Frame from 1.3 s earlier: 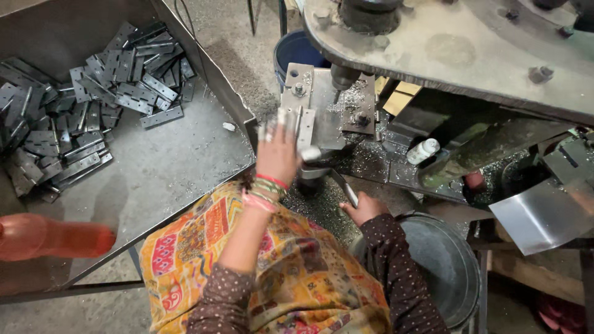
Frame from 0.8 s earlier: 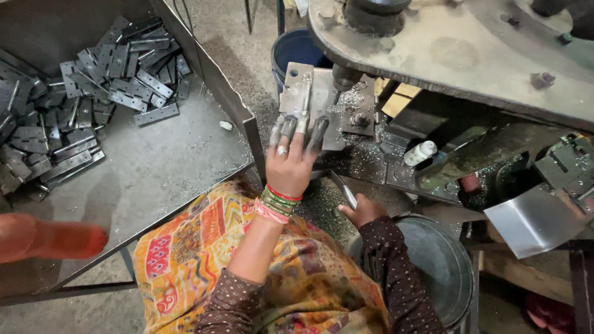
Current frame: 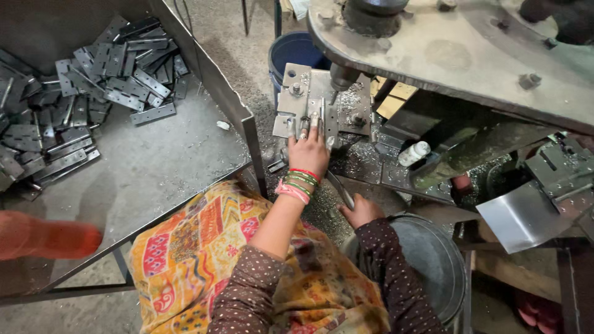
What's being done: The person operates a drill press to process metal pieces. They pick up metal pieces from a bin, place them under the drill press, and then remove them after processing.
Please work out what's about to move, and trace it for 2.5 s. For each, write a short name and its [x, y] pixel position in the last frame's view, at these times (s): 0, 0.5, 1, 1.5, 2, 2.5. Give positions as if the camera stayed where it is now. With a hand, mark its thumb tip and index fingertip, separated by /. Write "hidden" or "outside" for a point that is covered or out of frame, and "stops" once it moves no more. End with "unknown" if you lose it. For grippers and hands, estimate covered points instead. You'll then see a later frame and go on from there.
steel hinge: [321, 117] [321, 118] [320, 107] [324, 90] [322, 87] hidden
drill press lever handle: [344, 195] [333, 205] [332, 206] [333, 206] [337, 204] [345, 201]
left hand: [323, 143]/[319, 131] [317, 142]/[314, 138] [317, 136]/[317, 132] [321, 128]/[322, 125] [319, 120]/[319, 119] [269, 207]/[271, 189]
right hand: [337, 208]/[353, 208] [333, 217]/[343, 209] [334, 218]/[345, 207] [336, 215]/[349, 207] [331, 217]/[340, 216] [341, 220]/[354, 212]

